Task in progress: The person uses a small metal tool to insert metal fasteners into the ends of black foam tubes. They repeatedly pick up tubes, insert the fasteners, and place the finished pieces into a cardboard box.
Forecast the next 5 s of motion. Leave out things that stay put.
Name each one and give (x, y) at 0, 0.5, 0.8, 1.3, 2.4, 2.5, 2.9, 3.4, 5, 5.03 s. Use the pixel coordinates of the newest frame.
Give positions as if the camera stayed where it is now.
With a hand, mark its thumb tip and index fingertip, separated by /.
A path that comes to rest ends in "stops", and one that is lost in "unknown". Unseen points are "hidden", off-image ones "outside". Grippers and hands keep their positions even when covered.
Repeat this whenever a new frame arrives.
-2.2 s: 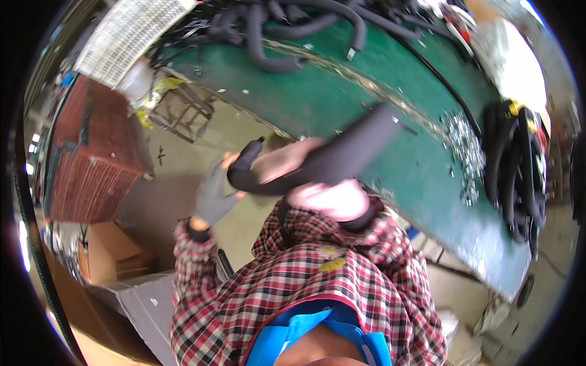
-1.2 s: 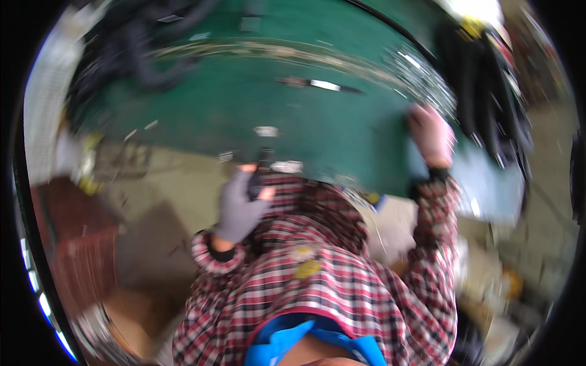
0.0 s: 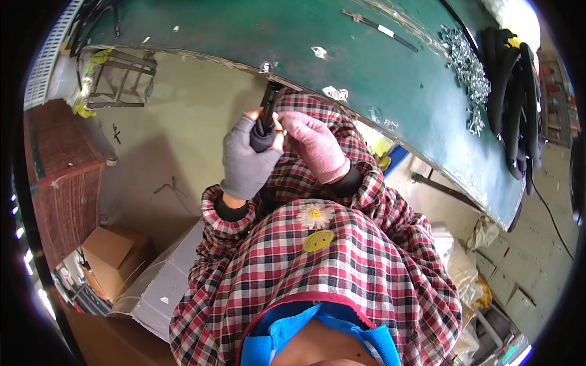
black foam-covered bent tube: (263, 135) (265, 138) (278, 133) (295, 124) (296, 108) (299, 106) (303, 115) (308, 130) (258, 172) (260, 168)
small flat metal tool with white label: (381, 28) (381, 28) (381, 28) (381, 28) (364, 59) (360, 71) (348, 96) (342, 109) (385, 45) (385, 45)
small silver metal fastener: hidden (302, 108) (315, 79) (313, 87) (317, 91) (317, 91) (319, 102) hidden hidden hidden
left hand: (280, 134)/(273, 115) (288, 131)/(271, 96) (293, 124)/(285, 101) (302, 123)/(295, 101) (296, 113)/(303, 88) (298, 113)/(306, 86) (298, 127)/(309, 97) (296, 141)/(311, 109) (155, 140)/(143, 126) (173, 126)/(159, 110)
right hand: (291, 123)/(276, 119) (305, 110)/(299, 110) (325, 72)/(308, 79) (321, 75)/(307, 86) (374, 61)/(374, 53) (374, 73)/(372, 62) (360, 100)/(361, 97) (358, 108)/(376, 107) (265, 168)/(257, 146) (260, 168)/(257, 146)

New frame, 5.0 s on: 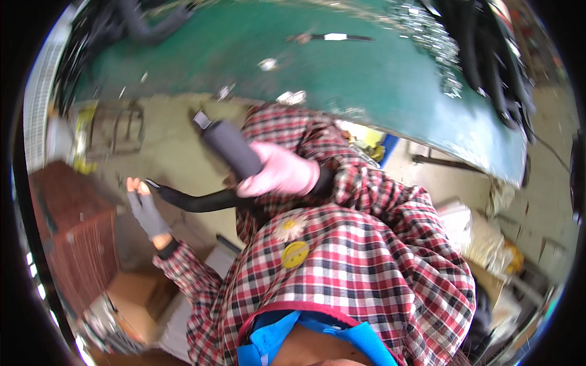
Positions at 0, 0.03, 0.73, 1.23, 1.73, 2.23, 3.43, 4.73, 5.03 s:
black foam-covered bent tube: (233, 195) (236, 191) (232, 196) (214, 156) (217, 148) (215, 147) (253, 149) (244, 135) (248, 144)
small flat metal tool with white label: (331, 37) (331, 37) (331, 37) (331, 37) (331, 37) (331, 37) (331, 37) (297, 40) (312, 71)
small silver metal fastener: hidden hidden hidden (264, 113) (253, 144) hidden (250, 108) (258, 105) (264, 112)
left hand: (143, 188)/(131, 177) (154, 171)/(140, 159) (274, 197)/(258, 179) (239, 162)/(231, 142) (244, 152)/(235, 144) (242, 147)/(229, 136) (266, 149)/(244, 121) (260, 139)/(246, 114) (260, 149)/(248, 125)
right hand: (238, 190)/(228, 171) (234, 191)/(229, 171) (407, 39)/(405, 34) (276, 116)/(269, 113) (251, 140)/(247, 139) (238, 133)/(233, 142) (252, 96)/(243, 109) (309, 49)/(308, 37) (316, 62)/(313, 55)

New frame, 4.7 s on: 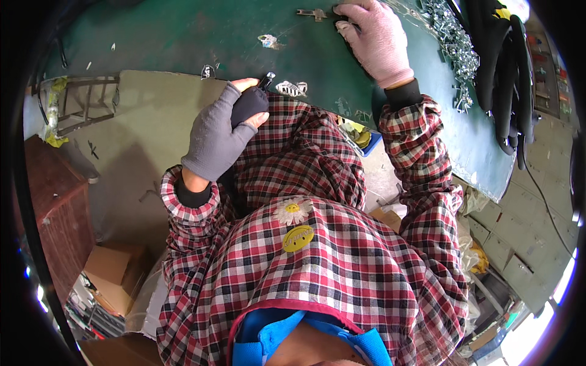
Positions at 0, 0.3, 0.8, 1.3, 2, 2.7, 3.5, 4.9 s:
black foam-covered bent tube: (249, 107) (253, 118) (249, 126) (259, 136) (267, 140) (257, 138) (287, 193) (483, 46)
small flat metal tool with white label: (330, 15) (340, 52) (300, 83) (305, 93) (301, 102) (288, 104) (336, 9) (336, 9)
power strip with black cord: (547, 215) (547, 215) (547, 215) (547, 215) (547, 215) (547, 215) (547, 215) (558, 178)
small silver metal fastener: (270, 76) (277, 85) (272, 91) hidden hidden hidden hidden hidden
left hand: (267, 114)/(255, 83) (266, 126)/(257, 97) (261, 133)/(249, 101) (267, 144)/(262, 112) (270, 147)/(268, 115) (266, 146)/(262, 111) unknown
right hand: (342, 28)/(344, 14) (347, 44)/(347, 36) (305, 81)/(309, 75) (310, 89)/(330, 83) (306, 102)/(327, 94) (298, 103)/(314, 98) (310, 121)/(342, 117) (558, 198)/(556, 199)

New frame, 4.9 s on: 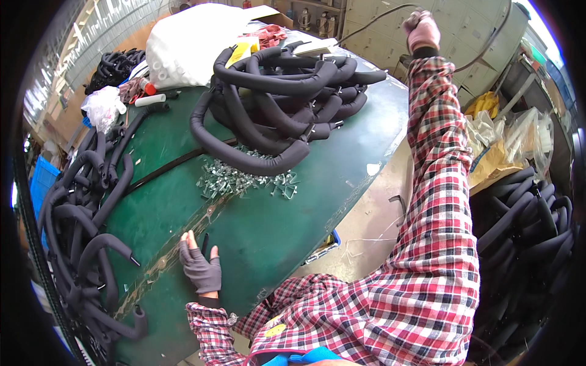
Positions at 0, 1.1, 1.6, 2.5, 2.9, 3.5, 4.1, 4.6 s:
black foam-covered bent tube: (90, 250) (90, 250) (90, 250) (92, 254) (83, 292) outside outside outside
power strip with black cord: (394, 11) (465, 119) (400, 186) stops
left hand: (208, 250)/(184, 235) (195, 238)/(181, 226) (191, 297)/(177, 290) (198, 310)/(186, 305) (186, 316)/(165, 314) outside (236, 343)/(225, 326) (260, 333)/(256, 329)
right hand: (415, 11)/(416, 17) (452, 126)/(453, 129) (388, 141)/(389, 140) (120, 228)/(125, 218) (138, 255)/(120, 232) (229, 325)/(213, 324) (247, 342)/(242, 328) (274, 220)/(270, 219)

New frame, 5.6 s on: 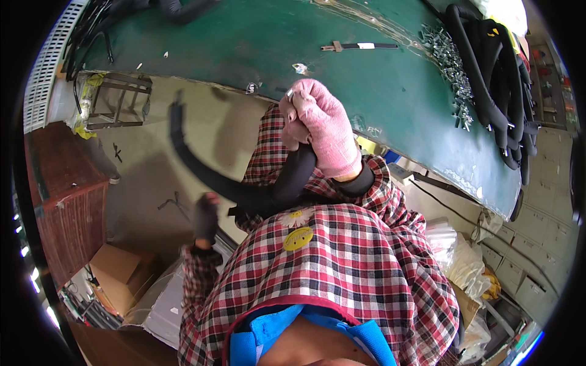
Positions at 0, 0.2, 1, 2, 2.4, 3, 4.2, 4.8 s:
black foam-covered bent tube: (240, 193) (265, 171) (234, 149) (260, 158) (275, 159) (277, 148) (266, 143) (276, 149)
small flat metal tool with white label: (361, 46) (361, 46) (361, 46) (361, 46) (361, 46) (361, 46) (313, 104) (316, 116)
small silver metal fastener: (290, 92) (250, 105) hidden (281, 108) (287, 122) (292, 109) (295, 115) hidden
left hand: (216, 197)/(215, 187) (241, 176)/(224, 156) (254, 154)/(246, 143) (277, 157)/(255, 128) (283, 159)/(271, 134) (284, 149)/(272, 120) (273, 152)/(270, 121) (279, 161)/(284, 129)
right hand: (296, 92)/(291, 101) (260, 102)/(259, 109) (259, 145)/(260, 148) (291, 101)/(272, 99) (291, 108)/(277, 118) (310, 102)/(283, 100) (325, 106)/(325, 101) (326, 115)/(340, 112)

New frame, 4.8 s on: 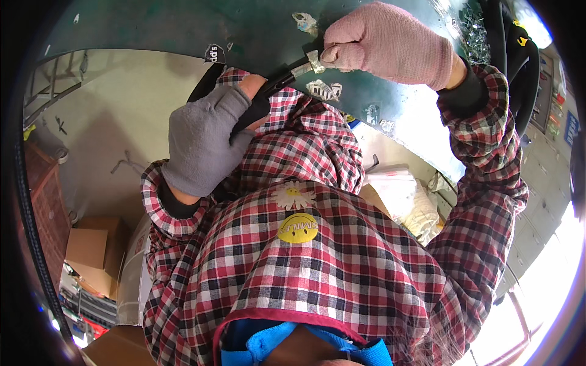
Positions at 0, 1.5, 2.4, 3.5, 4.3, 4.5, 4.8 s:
black foam-covered bent tube: (254, 110) (189, 147) (212, 97) (238, 95) (267, 110) (270, 111) (276, 102)
small flat metal tool with white label: (316, 61) (432, 6) (432, 6) (432, 6) (432, 6) (432, 6) hidden
small silver metal fastener: hidden hidden (451, 80) (271, 66) (301, 61) (297, 61) hidden
left hand: (251, 117)/(261, 75) (66, 171)/(67, 139) (241, 102)/(237, 72) (267, 99)/(248, 60) (285, 108)/(272, 70) (292, 105)/(278, 66) (292, 99)/(285, 58)
right hand: (328, 60)/(345, 58) (284, 91)/(249, 61) (449, 91)/(448, 91) (274, 72)/(258, 64) (313, 39)/(272, 45) (308, 47)/(272, 47) (314, 45)/(287, 38)

